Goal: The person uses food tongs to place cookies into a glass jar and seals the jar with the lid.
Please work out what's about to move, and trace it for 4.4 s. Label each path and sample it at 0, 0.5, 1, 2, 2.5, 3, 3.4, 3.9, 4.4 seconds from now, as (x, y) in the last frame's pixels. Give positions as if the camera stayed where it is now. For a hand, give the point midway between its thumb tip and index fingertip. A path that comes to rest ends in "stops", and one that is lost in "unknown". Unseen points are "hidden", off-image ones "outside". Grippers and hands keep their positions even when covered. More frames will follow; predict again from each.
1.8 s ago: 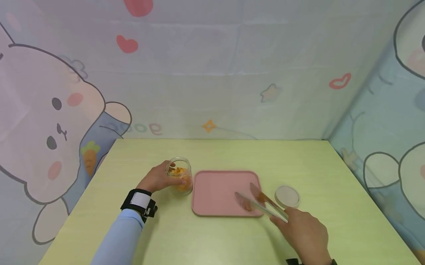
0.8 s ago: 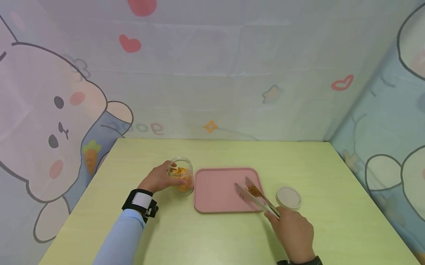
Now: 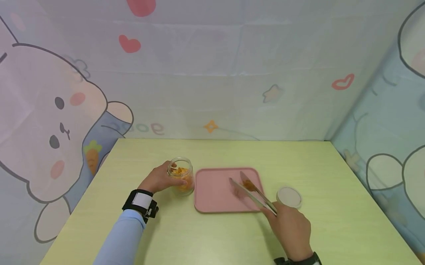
metal food tongs: (256, 195) (253, 189) (245, 180) (216, 164) (204, 164) (197, 164) (205, 162) (223, 156) (246, 166)
small orange cookie: (248, 185) (243, 178) (234, 168) (203, 154) (190, 156) hidden hidden hidden hidden
right hand: (268, 207) (264, 199) (258, 192) (231, 175) (220, 175) (213, 173) (219, 172) (237, 171) (255, 176)

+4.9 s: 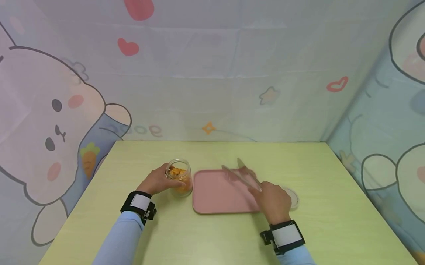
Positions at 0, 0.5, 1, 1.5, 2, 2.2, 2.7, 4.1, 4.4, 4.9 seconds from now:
clear glass jar: (179, 178) (179, 178) (179, 178) (179, 178) (179, 178) (179, 178) (179, 178) (185, 178) (190, 177) (194, 177)
metal food tongs: (250, 182) (250, 190) (251, 193) (252, 196) (252, 196) (252, 196) (252, 196) (252, 196) (252, 196) hidden
round white jar lid: (290, 197) (290, 197) (290, 197) (290, 197) (290, 197) (281, 194) (279, 194) (258, 174) (242, 168) (212, 170)
left hand: (188, 171) (188, 171) (188, 171) (188, 171) (188, 171) (187, 171) (188, 172) (195, 173) (199, 174) (202, 174)
right hand: (257, 189) (257, 198) (255, 200) (270, 184) (281, 187) (281, 190) (281, 193) (259, 167) (244, 161) (216, 163)

